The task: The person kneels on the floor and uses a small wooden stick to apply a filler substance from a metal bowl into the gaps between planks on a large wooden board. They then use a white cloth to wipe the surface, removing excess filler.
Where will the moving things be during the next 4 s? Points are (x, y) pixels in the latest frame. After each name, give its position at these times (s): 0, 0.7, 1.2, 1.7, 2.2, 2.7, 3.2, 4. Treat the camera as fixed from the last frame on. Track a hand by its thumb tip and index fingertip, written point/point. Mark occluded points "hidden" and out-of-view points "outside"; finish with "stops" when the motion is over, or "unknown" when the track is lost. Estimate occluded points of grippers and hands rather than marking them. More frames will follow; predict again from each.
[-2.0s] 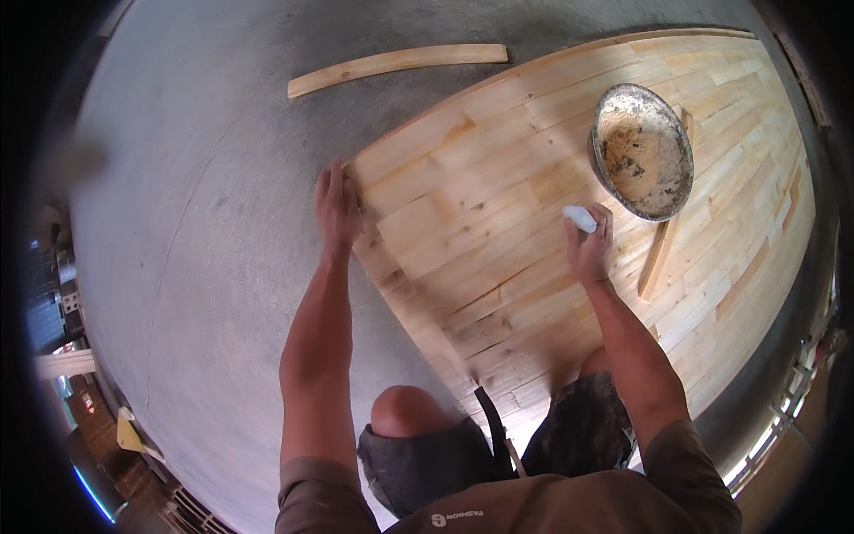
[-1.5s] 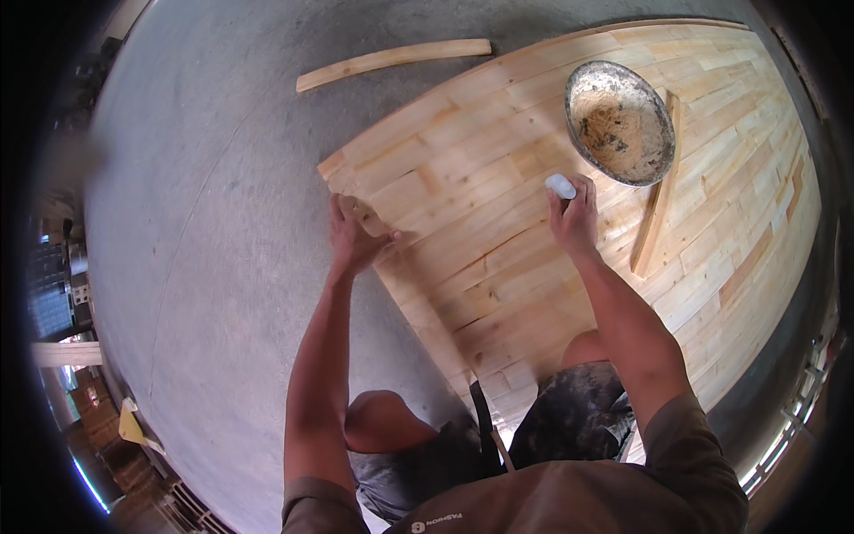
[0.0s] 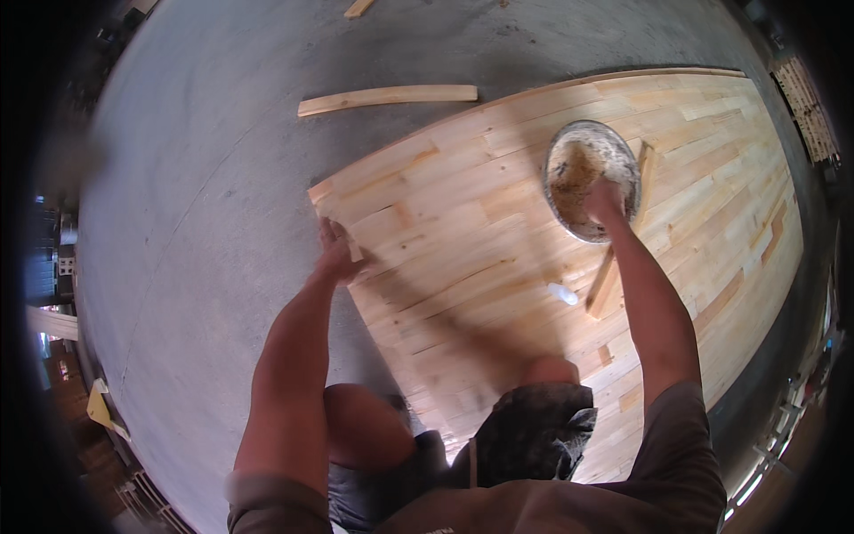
small white plastic glue bottle: (563, 294) (563, 294) (563, 294) (563, 294) (563, 294) (528, 277) (392, 300) (435, 283)
left hand: (371, 266)/(329, 221) (389, 260)/(342, 220) stops
right hand: (587, 194)/(589, 193) (379, 308)/(381, 271) (397, 289)/(406, 252) (389, 294)/(405, 254) (473, 343)/(480, 334) (524, 279)/(538, 266) (390, 303)/(409, 306) (432, 279)/(446, 288)

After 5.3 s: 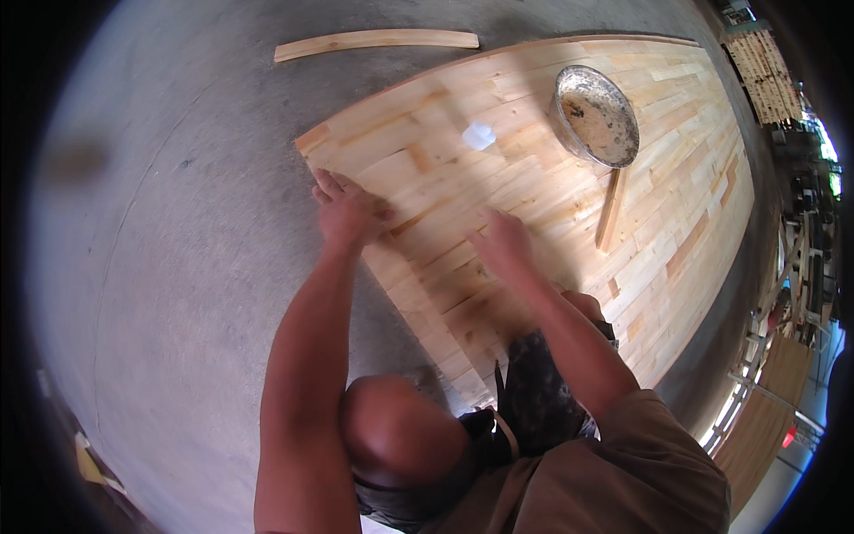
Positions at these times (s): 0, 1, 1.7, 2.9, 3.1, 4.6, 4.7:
left hand: (386, 217)/(329, 174) (405, 253)/(402, 254) (405, 252)/(399, 256) (391, 253)/(391, 253) (393, 252)/(388, 251) (402, 254)/(396, 257) (402, 255)/(395, 257)
right hand: (461, 237)/(478, 215) (409, 207)/(418, 184) (409, 204)/(416, 179) (390, 175)/(391, 170) (389, 191)/(389, 177) (409, 205)/(411, 183) (409, 205)/(411, 184)

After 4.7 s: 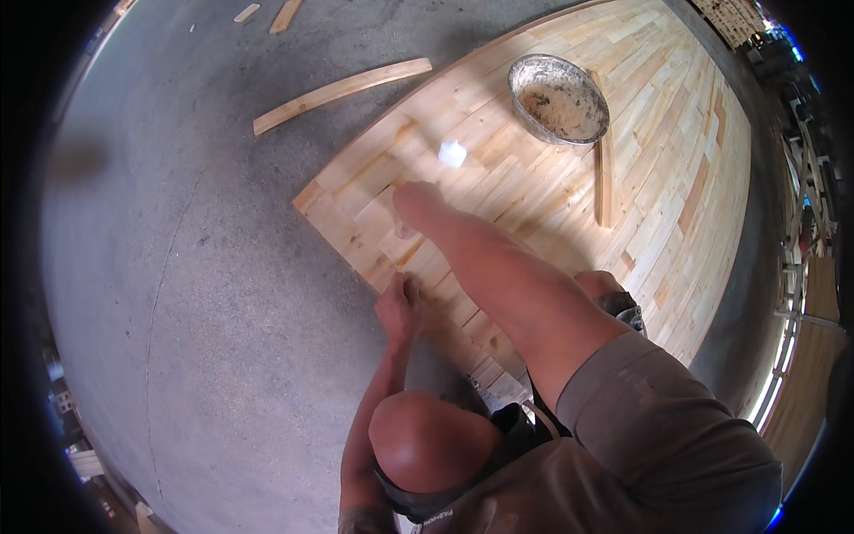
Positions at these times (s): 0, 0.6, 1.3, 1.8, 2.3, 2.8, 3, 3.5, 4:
left hand: (414, 280)/(409, 284) (394, 264)/(374, 250) (381, 248)/(341, 218) (381, 251)/(340, 217) (390, 241)/(339, 215) (440, 306)/(420, 271) (438, 313)/(428, 283) (434, 315)/(421, 286) (448, 312)/(426, 278)
right hand: (410, 233)/(407, 214) (410, 233)/(410, 212) (470, 211)/(487, 183) (429, 298)/(420, 263) (576, 283)/(579, 263) (605, 164)/(606, 150) (564, 116)/(568, 108) (559, 131)/(559, 128) (484, 306)/(482, 294)

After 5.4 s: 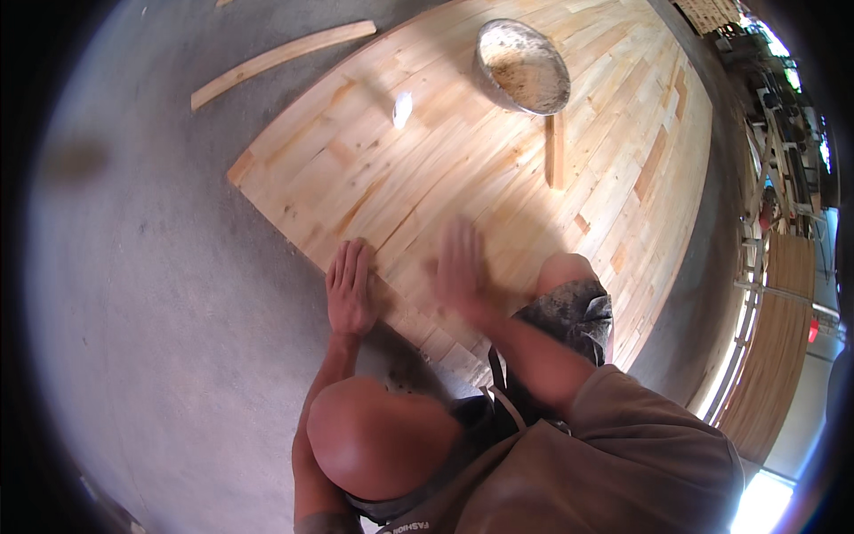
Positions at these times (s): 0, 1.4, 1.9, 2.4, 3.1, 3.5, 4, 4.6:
small white plastic glue bottle: (402, 109) (409, 117) (449, 308) (443, 302) (455, 289) (513, 211) (546, 199) (730, 369)
left hand: (367, 276)/(364, 247) (399, 290)/(362, 247) stops
right hand: (414, 254)/(444, 213) (409, 130)/(414, 124) (446, 315)/(450, 300) (440, 310)/(444, 293) (451, 293)/(457, 282) (502, 218)/(514, 209) (533, 198)/(549, 199) (723, 365)/(725, 366)

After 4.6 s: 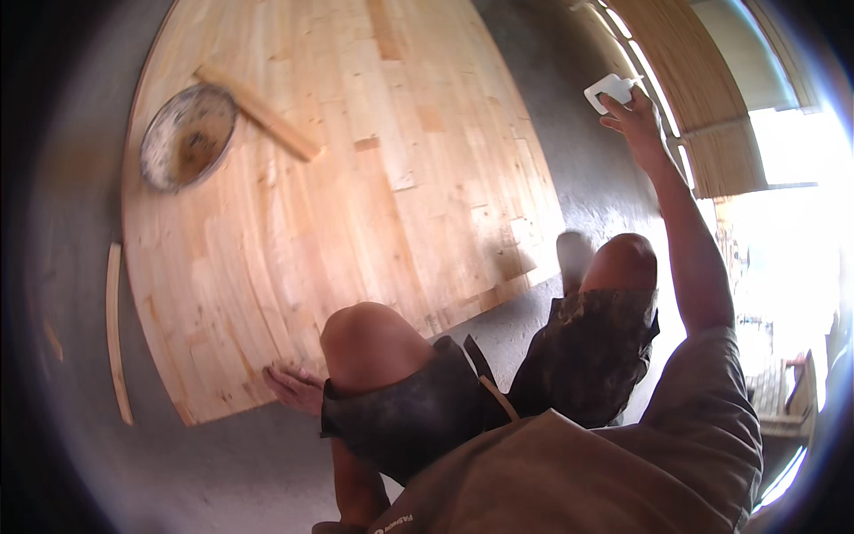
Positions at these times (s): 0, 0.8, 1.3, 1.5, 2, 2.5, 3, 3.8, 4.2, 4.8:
small white plastic glue bottle: (610, 93) (597, 185) (595, 180) (589, 170) (545, 158) (501, 149) (476, 169) (395, 196) (390, 216) (390, 216)
left hand: (298, 370)/(269, 368) (398, 348)/(398, 307) (388, 335)/(374, 301) (391, 328)/(374, 298) (342, 366)/(310, 360) (254, 377)/(225, 373) (254, 372)/(225, 367) (247, 373)/(220, 367) (253, 379)/(229, 371) (256, 381)/(233, 374)
right hand: (600, 96)/(606, 91) (596, 191)/(598, 183) (593, 186)/(596, 178) (584, 178)/(586, 170) (542, 163)/(543, 153) (488, 158)/(489, 145) (467, 179)/(473, 170) (390, 212)/(395, 180) (271, 125)/(263, 117) (214, 147)/(218, 141)

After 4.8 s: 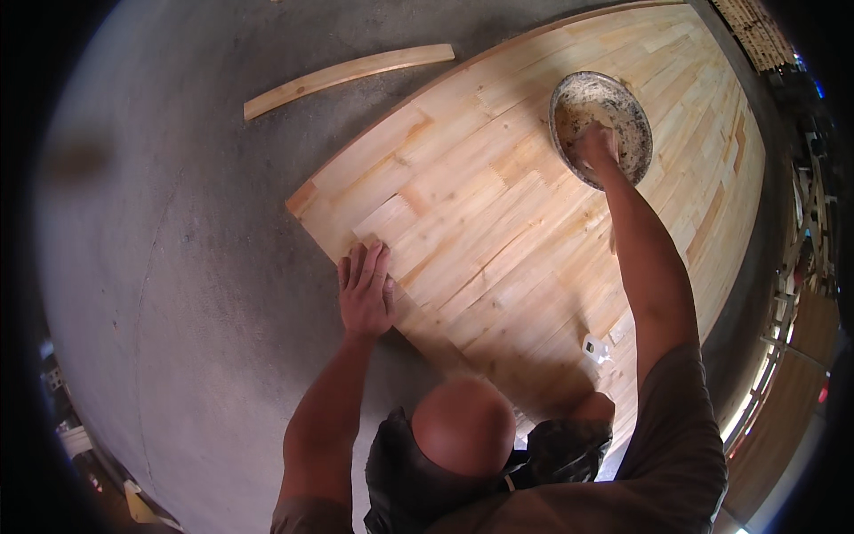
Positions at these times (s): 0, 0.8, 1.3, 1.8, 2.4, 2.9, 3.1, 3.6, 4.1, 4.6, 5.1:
small white plastic glue bottle: (595, 348) (595, 348) (595, 348) (595, 348) (595, 348) (595, 348) (577, 322) (497, 331) (515, 312) (542, 285) (582, 356)
left hand: (389, 280)/(385, 250) (384, 272)/(384, 244) (385, 274)/(383, 244) (384, 274)/(382, 245) (383, 274)/(381, 244) (383, 273)/(381, 244) (383, 272)/(382, 245) (383, 272)/(381, 242) (384, 272)/(379, 242) (381, 272)/(378, 241) (379, 265)/(372, 237)
right hand: (582, 136)/(585, 136) (460, 334)/(469, 294) (461, 327)/(479, 287) (493, 260)/(528, 231) (442, 289)/(458, 247) (584, 341)/(602, 342) (562, 320)/(575, 311) (486, 332)/(498, 324) (505, 310)/(514, 305) (530, 285)/(536, 277) (566, 349)/(580, 337)

